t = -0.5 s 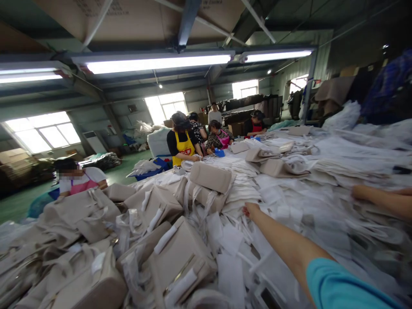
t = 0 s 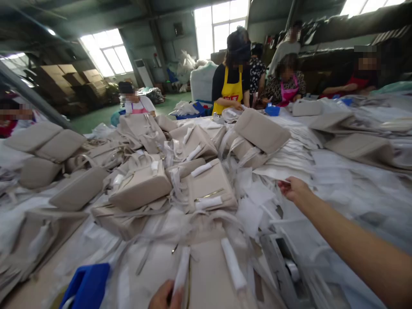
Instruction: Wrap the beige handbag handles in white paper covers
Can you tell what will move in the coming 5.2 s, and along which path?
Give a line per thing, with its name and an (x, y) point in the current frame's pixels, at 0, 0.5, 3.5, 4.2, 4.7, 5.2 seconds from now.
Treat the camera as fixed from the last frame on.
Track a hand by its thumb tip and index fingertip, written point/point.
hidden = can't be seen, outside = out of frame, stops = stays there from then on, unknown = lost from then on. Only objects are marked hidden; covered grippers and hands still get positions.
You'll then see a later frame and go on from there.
beige handbag: hidden outside outside (212, 303) outside outside
white foam sheet: (276, 173) (236, 248) (208, 280) (204, 267) (197, 263) (203, 276)
right hand: (285, 180)/(284, 178) (251, 292)/(251, 305) (215, 248)/(214, 252) (216, 242)/(220, 256) (240, 267)/(239, 266) outside

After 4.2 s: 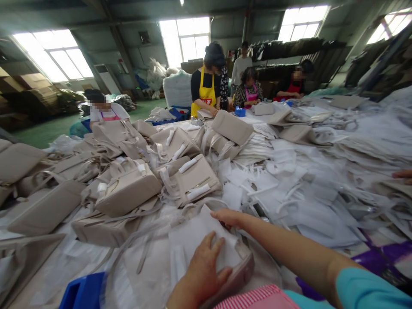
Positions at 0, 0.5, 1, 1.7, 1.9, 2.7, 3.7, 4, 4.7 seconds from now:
beige handbag: (212, 257) (215, 262) (211, 259) (212, 268) (213, 267) (210, 272) (213, 295) (215, 307) (215, 307)
white foam sheet: (203, 240) (197, 239) (205, 251) stops
beige strap in white sleeve: hidden hidden hidden hidden hidden hidden (242, 230) (240, 249) (235, 284)
left hand: (228, 274)/(225, 240) (214, 251)/(219, 254) unknown
right hand: (210, 214)/(214, 225) (229, 221)/(229, 224) (224, 261)/(227, 253) (233, 245)/(228, 232) (238, 242)/(225, 229) unknown

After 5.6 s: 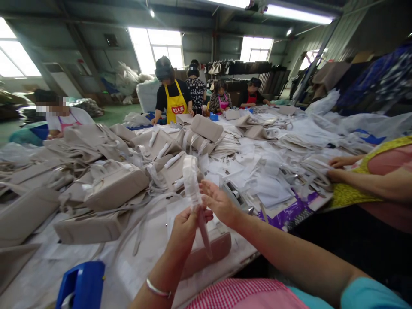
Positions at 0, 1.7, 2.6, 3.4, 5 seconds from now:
beige strap in white sleeve: (195, 197) (198, 221) (194, 209) (197, 198) hidden
beige handbag with gold zipper: hidden (138, 216) (138, 216) (138, 216) (143, 198)
left hand: (200, 205)/(207, 209) (183, 204)/(189, 205) (212, 235)/(215, 245) (206, 227)/(204, 232) (135, 173)/(136, 175)
right hand: (200, 199)/(197, 188) (222, 255)/(228, 268) (212, 227)/(213, 234) (208, 223)/(209, 231) unknown

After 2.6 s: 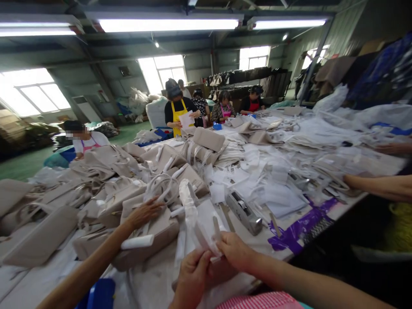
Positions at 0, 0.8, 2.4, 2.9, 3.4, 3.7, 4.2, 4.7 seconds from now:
beige strap in white sleeve: (194, 223) (198, 212) hidden hidden (206, 189) (193, 192) (190, 201) (196, 205)
beige handbag with gold zipper: (147, 233) (147, 233) (151, 212) (163, 134) (194, 150) stops
left hand: (211, 251)/(216, 263) (206, 243)/(206, 247) (142, 188)/(143, 190) (149, 101)/(137, 102) (191, 206)/(191, 213) (193, 215)/(195, 224) (196, 223)/(196, 225) (204, 231)/(204, 242)

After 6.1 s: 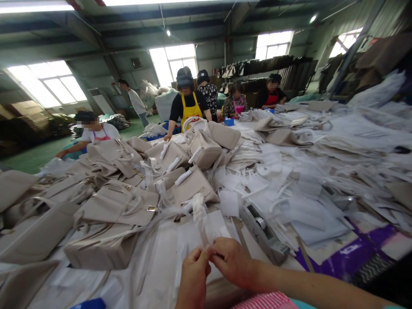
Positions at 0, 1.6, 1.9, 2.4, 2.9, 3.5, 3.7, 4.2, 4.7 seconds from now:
beige handbag: (212, 262) (212, 262) (212, 262) (212, 262) (212, 262) (212, 262) (212, 262) (210, 265) (193, 279)
beige strap in white sleeve: (202, 223) (207, 225) (208, 224) (205, 222) (207, 223) (207, 226) (208, 226) (209, 231) (203, 239)
right hand: (211, 256)/(216, 265) (215, 245)/(213, 247) (212, 224)/(219, 233) (212, 238)/(217, 238) (208, 222)/(213, 222) (217, 230)/(215, 232) (225, 235)/(228, 236) (230, 255)/(237, 255) (206, 258)/(208, 263)

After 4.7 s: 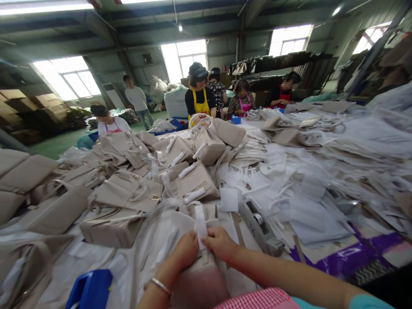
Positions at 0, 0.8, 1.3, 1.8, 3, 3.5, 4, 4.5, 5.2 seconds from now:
beige handbag: (190, 262) (186, 252) (189, 249) (188, 251) (188, 253) (186, 253) (185, 257) (176, 264) (176, 262)
beige strap in white sleeve: (200, 226) (206, 226) (210, 228) (208, 230) (208, 230) (208, 230) (205, 230) (194, 233) (195, 234)
short beige strip: (237, 227) (237, 227) (237, 227) hidden hidden hidden (229, 227) (223, 226) (226, 234)
left hand: (204, 236)/(206, 240) (208, 231)/(211, 242) (211, 232)/(212, 245) (209, 235)/(210, 248) (209, 234)/(211, 246) (210, 234)/(211, 246) (208, 236)/(208, 249) (199, 237)/(198, 252) (200, 238)/(199, 254)
right hand: (202, 242)/(203, 247) (209, 240)/(213, 249) unknown

